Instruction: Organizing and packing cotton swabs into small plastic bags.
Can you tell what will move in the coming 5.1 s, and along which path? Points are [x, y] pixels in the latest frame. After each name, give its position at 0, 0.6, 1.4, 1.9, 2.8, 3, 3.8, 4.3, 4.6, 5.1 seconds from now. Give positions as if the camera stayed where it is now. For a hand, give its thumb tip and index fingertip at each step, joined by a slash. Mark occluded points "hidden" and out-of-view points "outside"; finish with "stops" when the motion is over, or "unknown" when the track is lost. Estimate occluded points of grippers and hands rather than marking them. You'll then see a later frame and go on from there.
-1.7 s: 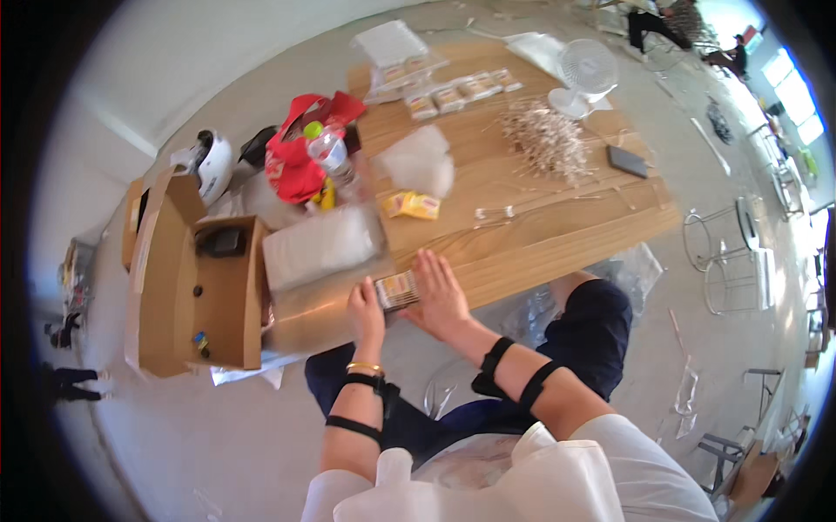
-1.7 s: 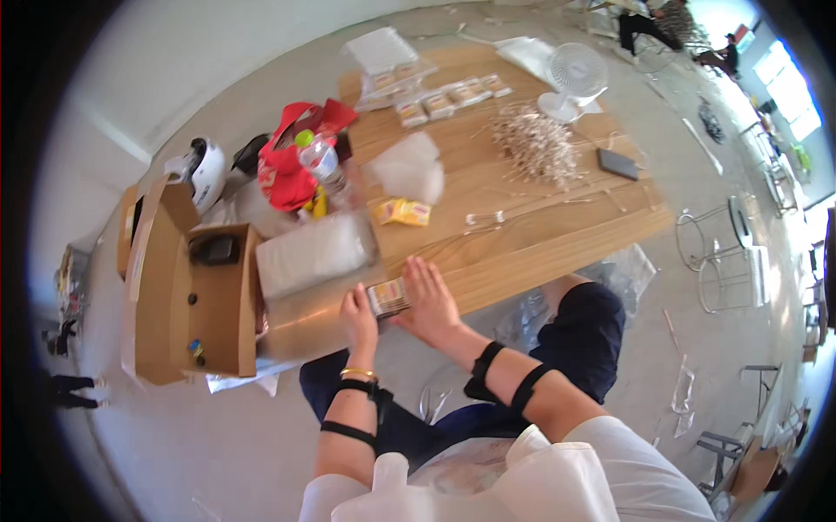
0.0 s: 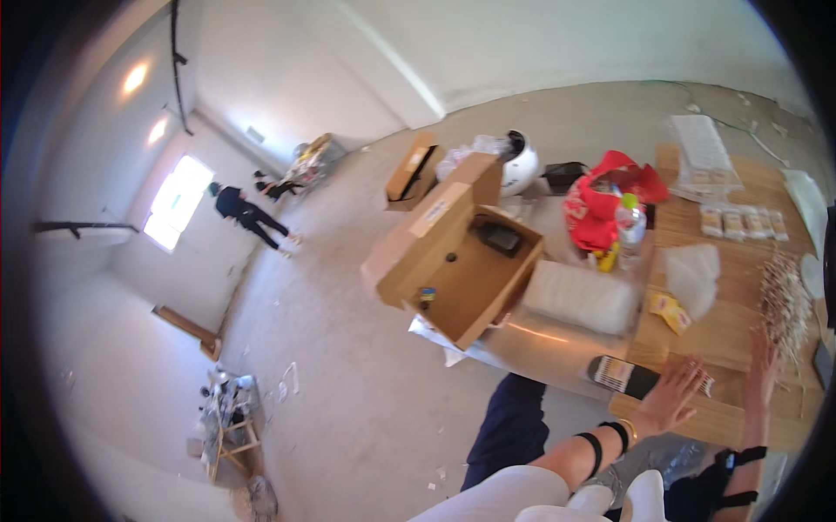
bunch of cotton swabs: [701, 384] [700, 378] [695, 378] [692, 377] [691, 374] [691, 373] [690, 368] [687, 369] [696, 366] [690, 371]
left hand: [690, 410]/[701, 366] [686, 403]/[698, 362] [678, 402]/[690, 359] [670, 398]/[682, 358] [668, 400]/[683, 359] unknown
right hand: [754, 362]/[756, 337] [738, 344]/[741, 341] [698, 367]/[698, 359] [735, 356]/[743, 341] [724, 364]/[738, 347] [721, 365]/[739, 348] [697, 356]/[697, 344] [695, 360]/[693, 355] [706, 353]/[703, 346] [709, 343]/[704, 334]

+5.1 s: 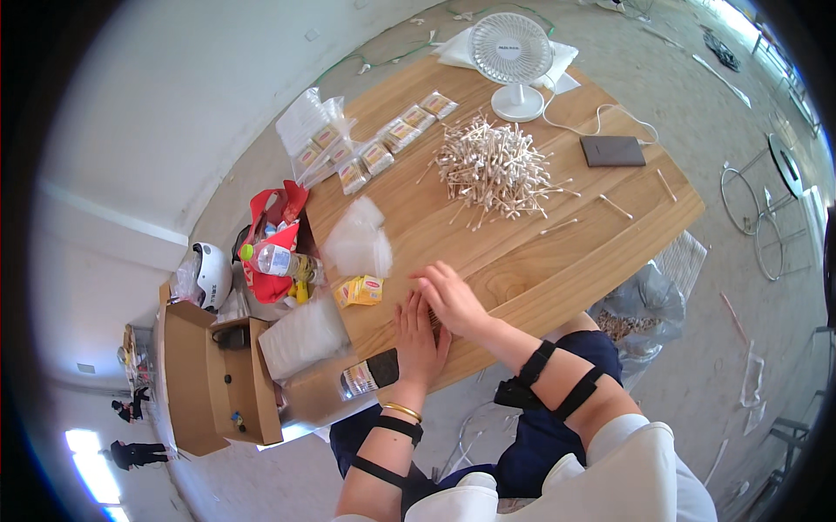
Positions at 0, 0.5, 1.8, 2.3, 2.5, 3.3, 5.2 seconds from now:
bunch of cotton swabs: [434, 317] [444, 315] hidden [437, 311] [437, 311] [440, 309] [453, 313]
left hand: [450, 326]/[424, 292] [466, 335]/[425, 301] [463, 343]/[422, 305] [460, 338]/[421, 301] [459, 333]/[417, 299] stops
right hand: [424, 281]/[417, 276] [445, 248]/[437, 250] [432, 283]/[423, 276] [442, 269]/[429, 265] [443, 267]/[428, 263] [447, 266]/[431, 265] [464, 245]/[458, 237]

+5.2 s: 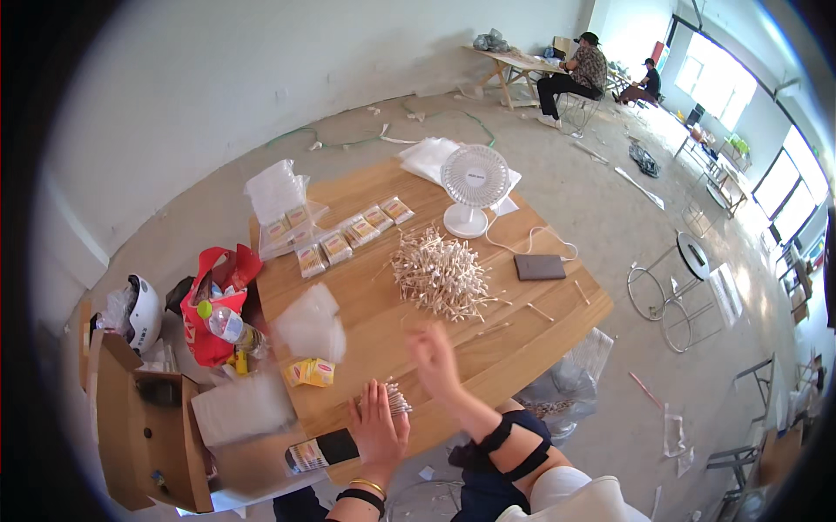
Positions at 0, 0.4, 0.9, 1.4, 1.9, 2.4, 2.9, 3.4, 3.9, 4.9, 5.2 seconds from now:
bunch of cotton swabs: [395, 399] [402, 395] [401, 394] [407, 392] [403, 394] [401, 382] [408, 403] [408, 409] [404, 404] [405, 404] [406, 415]
left hand: [404, 416]/[381, 387] [413, 414]/[386, 383] [418, 411]/[382, 382] [420, 409]/[388, 380] [419, 411]/[385, 380] [430, 410]/[385, 374] [432, 433]/[394, 397] [434, 445]/[395, 406] [427, 434]/[390, 397] [428, 422]/[388, 389] [429, 438]/[390, 403]
right hand: [414, 341]/[408, 333] [427, 346]/[418, 342] [394, 375]/[383, 365] [408, 369]/[394, 360] [430, 375]/[417, 354] [427, 376]/[415, 355] [426, 373]/[414, 354] stops

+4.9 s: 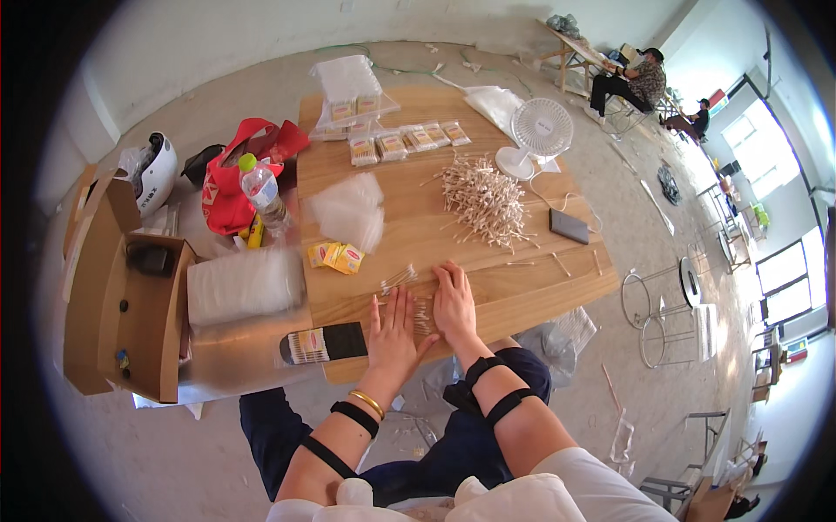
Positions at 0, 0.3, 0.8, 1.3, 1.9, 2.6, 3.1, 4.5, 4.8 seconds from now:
left hand: [437, 337]/[407, 293] [434, 354]/[406, 308] [429, 350]/[407, 308] [437, 333]/[403, 294] [419, 301]/[389, 261] [418, 321]/[401, 282] [413, 298]/[386, 266] [411, 361]/[393, 314] [409, 354]/[393, 313]
right hand: [441, 289]/[436, 268] [440, 290]/[436, 268] [441, 289]/[437, 267] [431, 288]/[437, 268] [434, 284]/[436, 268] [436, 286]/[436, 269] [407, 292]/[399, 268] [438, 300]/[430, 289] [420, 317]/[415, 309]

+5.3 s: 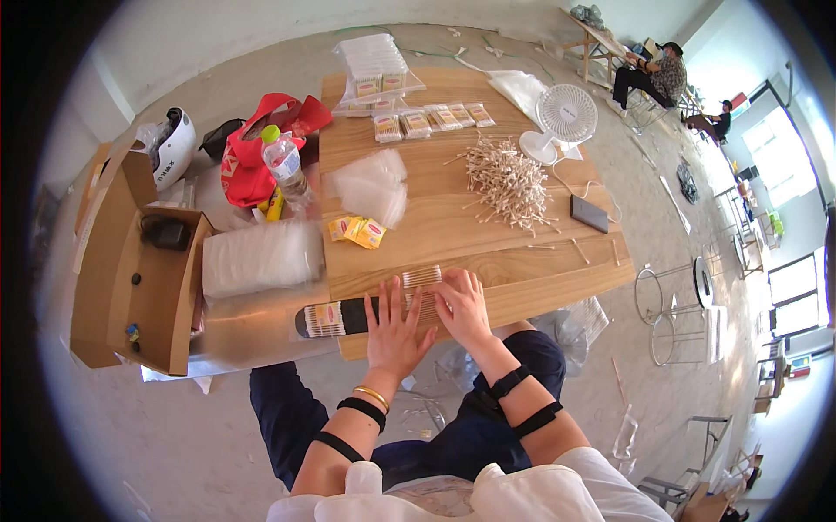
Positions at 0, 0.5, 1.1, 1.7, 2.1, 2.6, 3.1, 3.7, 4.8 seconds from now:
small bunch of cotton swabs: [421, 275] [415, 257] stops
left hand: [433, 328]/[419, 286] [434, 329]/[420, 287] [437, 324]/[396, 283] [419, 329]/[403, 294] [396, 339]/[401, 325] [398, 343]/[405, 321] [399, 341]/[401, 314] [402, 340]/[399, 309] [403, 339]/[401, 296]
right hand: [439, 296]/[433, 288] [442, 270]/[434, 260] [423, 326]/[434, 283] [416, 328]/[432, 283] unknown

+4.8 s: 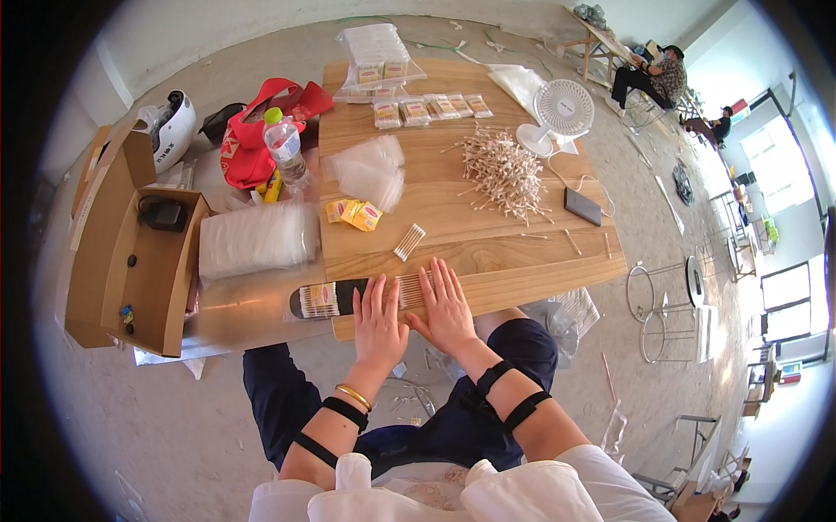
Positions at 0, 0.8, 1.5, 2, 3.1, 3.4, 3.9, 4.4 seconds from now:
bunch of cotton swabs: [411, 291] [410, 289] [359, 294] [337, 296] hidden hidden hidden hidden
small bunch of cotton swabs: [409, 241] [409, 241] [409, 241] [409, 241] hidden hidden hidden [413, 264]
left hand: [395, 323]/[394, 280] [418, 287]/[397, 256] [295, 272]/[301, 286] [307, 268]/[314, 291] [441, 266]/[419, 224] [428, 287]/[421, 243] [410, 287]/[394, 248] [412, 296]/[409, 257]

